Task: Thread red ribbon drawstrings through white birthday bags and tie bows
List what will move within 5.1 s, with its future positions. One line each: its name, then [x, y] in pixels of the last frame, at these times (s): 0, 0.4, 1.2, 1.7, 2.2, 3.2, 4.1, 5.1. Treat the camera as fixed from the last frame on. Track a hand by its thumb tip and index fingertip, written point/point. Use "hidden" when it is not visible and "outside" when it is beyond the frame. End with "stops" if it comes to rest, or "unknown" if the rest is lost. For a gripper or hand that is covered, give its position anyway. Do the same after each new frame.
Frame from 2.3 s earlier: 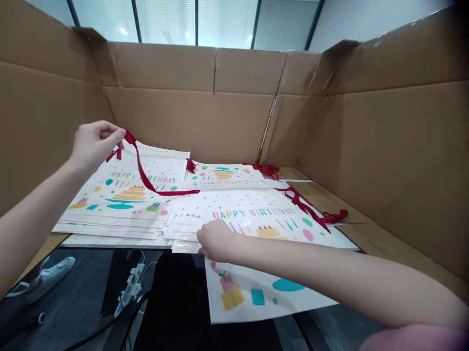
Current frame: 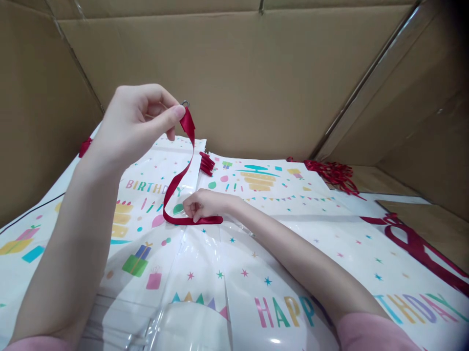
white birthday bag: [308, 308] [308, 309] [308, 310] [327, 311] [332, 310] stops
red ribbon: [166, 203] [165, 205] [164, 206] [173, 221] [185, 222] [184, 223] [186, 223] [189, 222]
thin metal threading wire: [55, 199] [57, 200] [60, 197] [137, 173] [165, 184] [167, 185] [156, 186] [149, 189]
left hand: [183, 112]/[183, 124] [182, 114]/[184, 125] [186, 121]/[186, 132] [211, 197]/[200, 201] [221, 221]/[212, 222] [220, 221]/[212, 224] [221, 221]/[208, 223] [225, 220]/[211, 221]
right hand: [196, 220]/[193, 218] [193, 218]/[190, 219] [194, 214]/[190, 217] [227, 241]/[228, 244] [227, 242]/[227, 244] [227, 248]/[218, 235] [226, 242]/[222, 234] [227, 243]/[223, 220]

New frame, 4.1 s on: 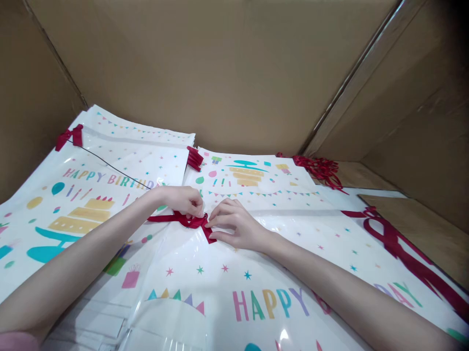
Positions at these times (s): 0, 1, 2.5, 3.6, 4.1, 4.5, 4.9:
thin metal threading wire: [136, 180] [128, 184] [136, 197] [133, 198] [137, 202] [145, 204] [178, 211]
left hand: [204, 216]/[192, 218] [209, 216]/[196, 217] [201, 214]/[197, 214] [156, 208]/[155, 207] [137, 211]/[150, 206] [148, 199]/[145, 206] [177, 211]/[172, 215]
right hand: [209, 238]/[206, 229] [209, 238]/[207, 216] [209, 237]/[202, 220] stops

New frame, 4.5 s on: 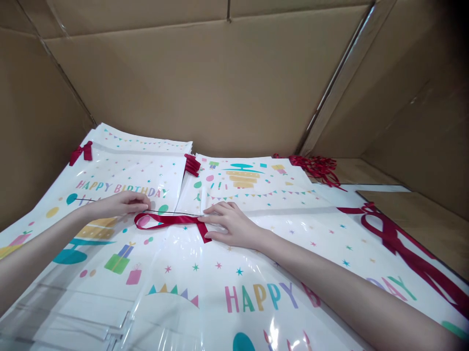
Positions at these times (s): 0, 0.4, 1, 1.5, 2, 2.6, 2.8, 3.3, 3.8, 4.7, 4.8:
red ribbon: [167, 220] [171, 222] [177, 220] [184, 219] [195, 218] [200, 222] stops
thin metal threading wire: [147, 210] [177, 215] hidden hidden hidden hidden hidden hidden hidden hidden hidden
left hand: [149, 205]/[147, 212] [176, 214]/[172, 219] [176, 204]/[172, 211] [174, 209]/[173, 215] [184, 213]/[182, 217] [196, 213]/[197, 216] [193, 213]/[192, 216] [198, 211]/[198, 216] [199, 213]/[197, 217] [197, 212]/[197, 212] [198, 211]/[198, 211]
right hand: [205, 237]/[197, 220] [205, 237]/[197, 222] [206, 240]/[202, 214] [205, 239]/[202, 212] [205, 238]/[203, 209] stops

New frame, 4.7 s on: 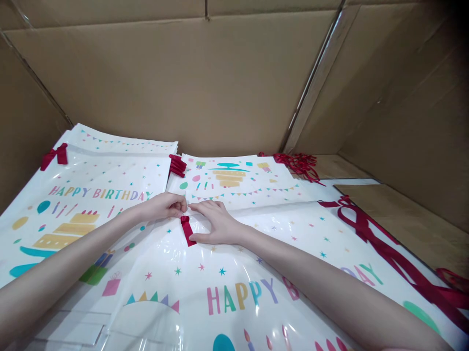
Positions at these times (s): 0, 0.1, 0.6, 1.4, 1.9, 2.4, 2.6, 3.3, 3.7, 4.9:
white birthday bag: [280, 294] [280, 294] [280, 294] [280, 301] [246, 315] [240, 308] [241, 298] [241, 299] [244, 304] [239, 309]
red ribbon: [186, 225] [186, 225] [187, 226] [187, 229] [152, 234] [324, 229] [321, 227] [321, 226] [326, 227] [331, 225]
left hand: [182, 214]/[182, 213] [184, 213]/[184, 213] [188, 210]/[185, 212] [183, 208]/[186, 209] [159, 199]/[165, 189] [171, 196]/[176, 185] [171, 197]/[177, 186] [177, 200]/[182, 191] stops
right hand: [189, 240]/[188, 210] [190, 240]/[187, 209] [191, 239]/[186, 208] [192, 238]/[186, 206] [159, 237]/[163, 198] unknown

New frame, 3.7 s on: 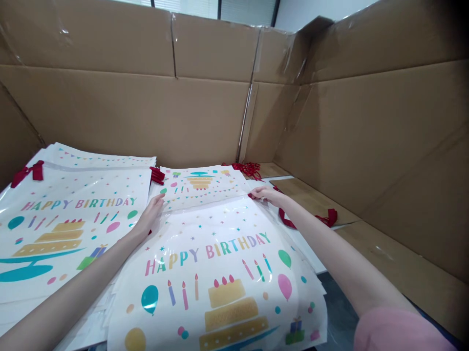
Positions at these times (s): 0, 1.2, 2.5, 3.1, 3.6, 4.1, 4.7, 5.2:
thin metal threading wire: hidden hidden hidden [259, 191] [264, 190] [243, 183] [219, 174] [210, 190]
left hand: [161, 198]/[165, 194] [162, 199]/[165, 195] [163, 199]/[167, 196] [160, 197]/[169, 195] [161, 196]/[169, 196] [162, 197]/[169, 196] [174, 209]/[176, 204] [180, 219]/[183, 212]
right hand: [249, 195]/[252, 197] [257, 194]/[253, 193] [258, 192]/[257, 190] [258, 191]/[258, 190] [300, 180]/[299, 178] unknown

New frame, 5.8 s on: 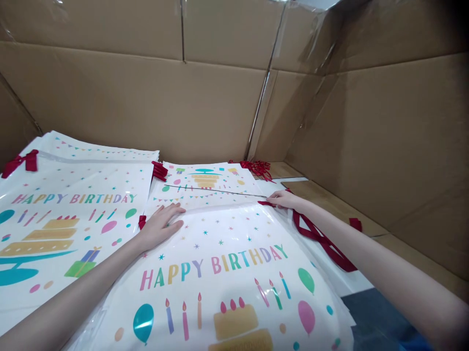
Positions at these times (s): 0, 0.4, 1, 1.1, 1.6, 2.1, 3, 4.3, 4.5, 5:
red ribbon: [265, 203] [266, 203] [269, 204] [269, 203] [266, 206] [270, 209] [280, 211] [285, 213] stops
left hand: [184, 221]/[186, 213] [183, 221]/[186, 213] [183, 221]/[185, 212] [183, 221]/[186, 212] [184, 222]/[187, 213] [182, 220]/[187, 211] [153, 214]/[144, 217] [151, 214]/[142, 206] [150, 214]/[141, 205] [151, 212]/[146, 208]
right hand: [265, 201]/[270, 203] [263, 204]/[267, 203] [266, 202]/[269, 199] [267, 202]/[270, 198] [269, 204]/[270, 203] [273, 206]/[271, 204] [269, 203]/[273, 204] [273, 202]/[277, 200] stops

